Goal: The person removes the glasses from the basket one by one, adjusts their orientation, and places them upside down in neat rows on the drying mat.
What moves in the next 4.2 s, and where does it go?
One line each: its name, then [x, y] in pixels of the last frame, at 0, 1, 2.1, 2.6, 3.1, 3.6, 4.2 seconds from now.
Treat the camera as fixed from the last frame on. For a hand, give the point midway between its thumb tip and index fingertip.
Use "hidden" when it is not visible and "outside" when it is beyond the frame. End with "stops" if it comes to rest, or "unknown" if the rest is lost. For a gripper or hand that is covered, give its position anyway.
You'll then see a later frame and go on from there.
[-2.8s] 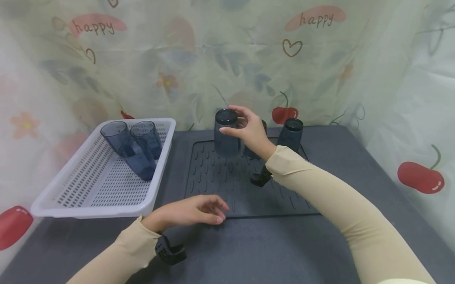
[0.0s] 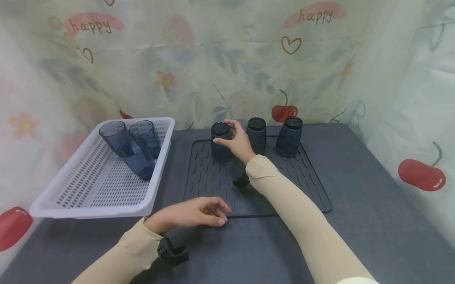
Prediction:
left hand: [227, 213] [223, 199] [166, 133] [141, 127] [130, 131] [128, 135] [133, 139]

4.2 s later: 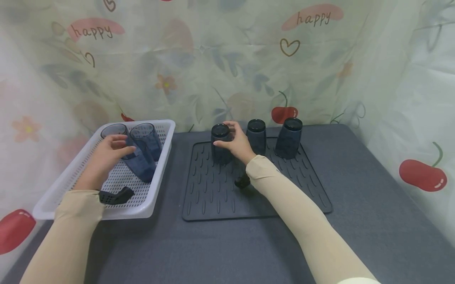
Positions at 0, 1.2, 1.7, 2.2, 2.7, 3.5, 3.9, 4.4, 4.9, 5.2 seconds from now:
dark blue translucent glass: [138, 162] [138, 162] [138, 162] [139, 162] [139, 162] [139, 162] [137, 163] [133, 162] [127, 154] [117, 146]
left hand: [134, 141] [142, 149] stops
right hand: [220, 133] [220, 133] [220, 133] [220, 132] [219, 132] [221, 130] [221, 129] [224, 127] [228, 127] [229, 126]

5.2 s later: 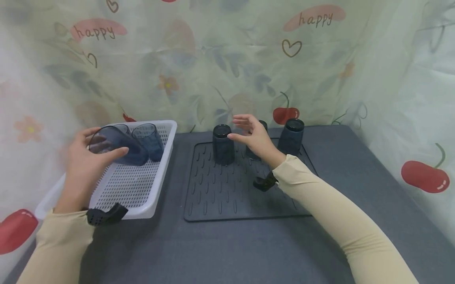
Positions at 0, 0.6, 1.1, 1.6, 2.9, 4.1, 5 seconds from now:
dark blue translucent glass: [120, 147] [137, 140] [171, 146] [193, 152] [222, 175] [224, 176] [226, 177]
left hand: [118, 136] [126, 136] [154, 142] [174, 150] [205, 169] [208, 170] [210, 172]
right hand: [231, 127] [235, 127] [242, 129] [245, 139] [241, 173] stops

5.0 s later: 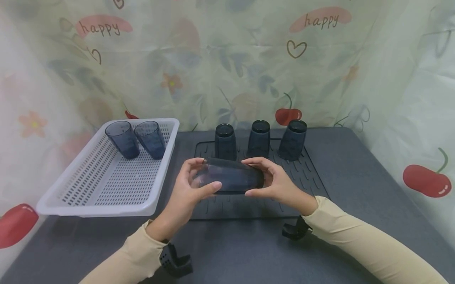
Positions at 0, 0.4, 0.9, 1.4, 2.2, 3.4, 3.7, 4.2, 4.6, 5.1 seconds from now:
dark blue translucent glass: [229, 177] [234, 179] [236, 177] [244, 177] [257, 176] [300, 165] [303, 170] stops
left hand: [213, 171] [214, 177] [227, 185] [235, 188] [224, 199] stops
right hand: [243, 176] [247, 172] [249, 161] [245, 160] [259, 159] [301, 151] [305, 153] [306, 155] stops

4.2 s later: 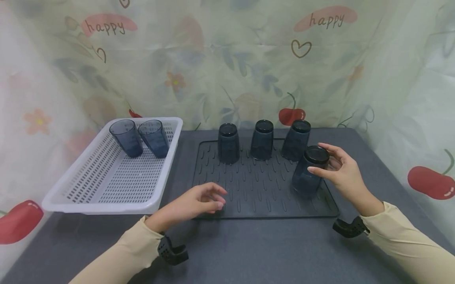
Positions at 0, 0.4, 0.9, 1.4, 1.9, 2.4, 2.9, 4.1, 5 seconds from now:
left hand: [224, 197] [224, 197] [225, 197] [225, 198] [224, 197] [223, 195] [215, 180] [154, 115] [121, 114]

